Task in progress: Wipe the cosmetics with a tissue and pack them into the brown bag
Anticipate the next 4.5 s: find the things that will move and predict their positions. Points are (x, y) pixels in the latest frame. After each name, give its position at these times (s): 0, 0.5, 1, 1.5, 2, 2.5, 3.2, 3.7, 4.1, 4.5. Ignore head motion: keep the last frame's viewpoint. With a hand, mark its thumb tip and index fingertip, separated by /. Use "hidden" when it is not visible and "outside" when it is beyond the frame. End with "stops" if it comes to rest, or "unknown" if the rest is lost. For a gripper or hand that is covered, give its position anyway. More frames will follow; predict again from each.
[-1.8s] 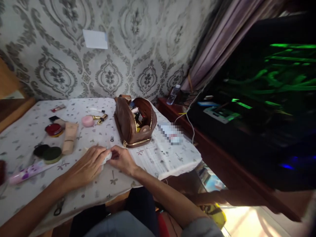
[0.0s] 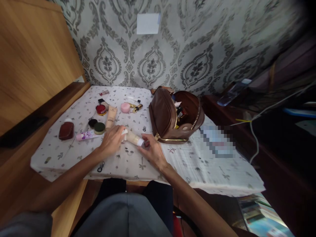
cream tube with white cap: (134, 138) (133, 138) (135, 140) (131, 133) (135, 136) (135, 137) (135, 137) (138, 130) (142, 124) (162, 129)
white tissue: (124, 134) (122, 133) (129, 137) (143, 142) (127, 131) (127, 132) (125, 132) (139, 137) (132, 127) (147, 135)
left hand: (124, 134)/(127, 132) (120, 132)/(122, 132) (126, 136)/(130, 134) (135, 143)/(142, 138) (124, 132)/(129, 130) (125, 132)/(130, 132) (123, 131)/(128, 128) (135, 136)/(141, 132) (136, 120)/(136, 119) (159, 141)/(158, 129)
right hand: (139, 146)/(140, 136) (140, 145)/(139, 138) (140, 143)/(138, 138) (142, 139)/(139, 137) (140, 142)/(141, 138) (141, 146)/(140, 140) (140, 143)/(140, 138) (149, 135)/(147, 140) (149, 137)/(146, 135) (163, 138)/(162, 131)

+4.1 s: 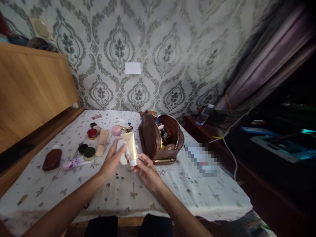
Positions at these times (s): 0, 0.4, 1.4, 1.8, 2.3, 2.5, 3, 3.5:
cream tube with white cap: (130, 147) (148, 152) (162, 106) (157, 108) hidden hidden hidden hidden
white tissue: (121, 151) (136, 159) (154, 121) (154, 122) (153, 121) (154, 121) stops
left hand: (125, 144)/(125, 143) (147, 164)/(145, 152) (159, 121)/(159, 117) stops
right hand: (137, 161)/(135, 158) (148, 160)/(148, 153) (165, 103)/(164, 105) (160, 107)/(158, 108) (154, 119)/(154, 119) (154, 118)/(153, 119) (153, 119)/(154, 118) (152, 118)/(151, 116)

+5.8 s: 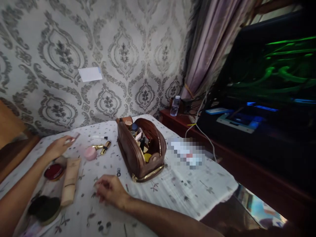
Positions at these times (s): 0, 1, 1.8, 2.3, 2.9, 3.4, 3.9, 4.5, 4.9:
white tissue: hidden (91, 202) hidden hidden hidden hidden (92, 188) (101, 191) (88, 186)
small pink lip gloss tube: (73, 138) (108, 180) (112, 182) (109, 183) (110, 181) (110, 182) (108, 179) (111, 182) (109, 180)
left hand: (78, 139)/(74, 142) (86, 206)/(95, 195) (105, 196)/(110, 190) (89, 189)/(93, 187) (98, 195)/(102, 192) (99, 192)/(102, 192) (92, 188)/(94, 187) (100, 190)/(104, 190) (91, 184)/(94, 185)
right hand: (94, 186)/(94, 188) (109, 187)/(110, 183) (109, 190)/(106, 190) (108, 191)/(106, 192) (108, 189)/(105, 189) (110, 191)/(104, 190) (106, 187)/(103, 185) (109, 192)/(103, 190) (109, 189)/(105, 187)

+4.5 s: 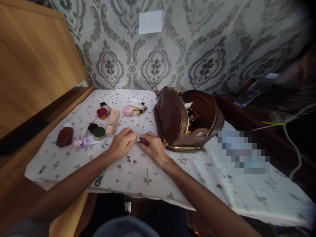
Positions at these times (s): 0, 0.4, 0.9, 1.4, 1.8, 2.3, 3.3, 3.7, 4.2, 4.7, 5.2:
white tissue: (135, 138) (126, 131) (134, 136) (135, 136) (139, 138) (135, 135) (128, 130) (136, 135) (139, 137) hidden hidden
small pink lip gloss tube: (140, 140) (138, 137) (139, 136) (139, 134) (142, 136) (139, 135) (139, 133) (144, 136) (143, 136) (139, 135) (139, 135)
left hand: (136, 137)/(138, 139) (129, 130)/(130, 133) (134, 135)/(136, 136) (135, 136)/(138, 136) (137, 137)/(140, 138) (128, 129)/(129, 131) (130, 129)/(131, 129) (140, 137)/(142, 137) (138, 136)/(140, 136) (127, 130)/(128, 133) (127, 131)/(129, 132)
right hand: (140, 143)/(136, 139) (141, 141)/(137, 139) (140, 136)/(138, 135) (139, 142)/(137, 135) (142, 140)/(139, 138) (142, 140)/(138, 137) (142, 137)/(139, 131) (143, 140)/(137, 132) (141, 140)/(137, 133) (141, 138)/(138, 133) (139, 138)/(138, 133)

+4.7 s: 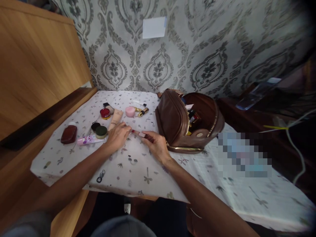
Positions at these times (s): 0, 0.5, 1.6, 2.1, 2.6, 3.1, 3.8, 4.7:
white tissue: hidden hidden hidden hidden (141, 136) (141, 135) (140, 135) (133, 134)
left hand: (129, 130)/(130, 133) (129, 130)/(130, 132) (129, 131)/(131, 133) (128, 134)/(131, 133) (138, 136)/(143, 136) (127, 133)/(132, 134) (135, 136)/(140, 134) (132, 136)/(134, 132)
right hand: (143, 138)/(140, 132) (140, 138)/(139, 133) (142, 137)/(141, 132) (140, 138)/(141, 131) (141, 139)/(140, 135) (143, 135)/(141, 133) (144, 133)/(141, 132) (201, 99)/(200, 98)

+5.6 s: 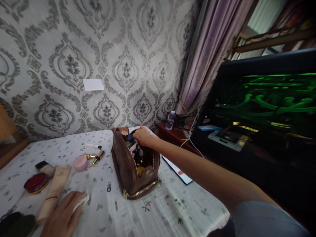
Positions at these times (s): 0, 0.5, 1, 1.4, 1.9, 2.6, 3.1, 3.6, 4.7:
white tissue: (82, 201) (83, 201) (81, 201) (87, 198) (86, 196) (85, 191) (84, 192) (84, 195) (79, 196)
gold cosmetic tube: (91, 157) (91, 157) (91, 157) (91, 157) (91, 157) (91, 157) (91, 157) (90, 158) (85, 178)
left hand: (80, 204)/(86, 195) (82, 204)/(86, 195) (82, 203)/(85, 197) (80, 203)/(88, 196) (83, 196)/(88, 193) (83, 197)/(86, 194) (82, 198)/(85, 196) (80, 200)/(85, 195) (80, 196)/(85, 192)
right hand: (138, 139)/(136, 140) (122, 141)/(126, 146) outside/(100, 236) (89, 227)/(105, 231) (87, 226)/(104, 229) (88, 182)/(89, 179) (91, 159)/(90, 156) (90, 158)/(90, 160) (88, 184)/(88, 184)

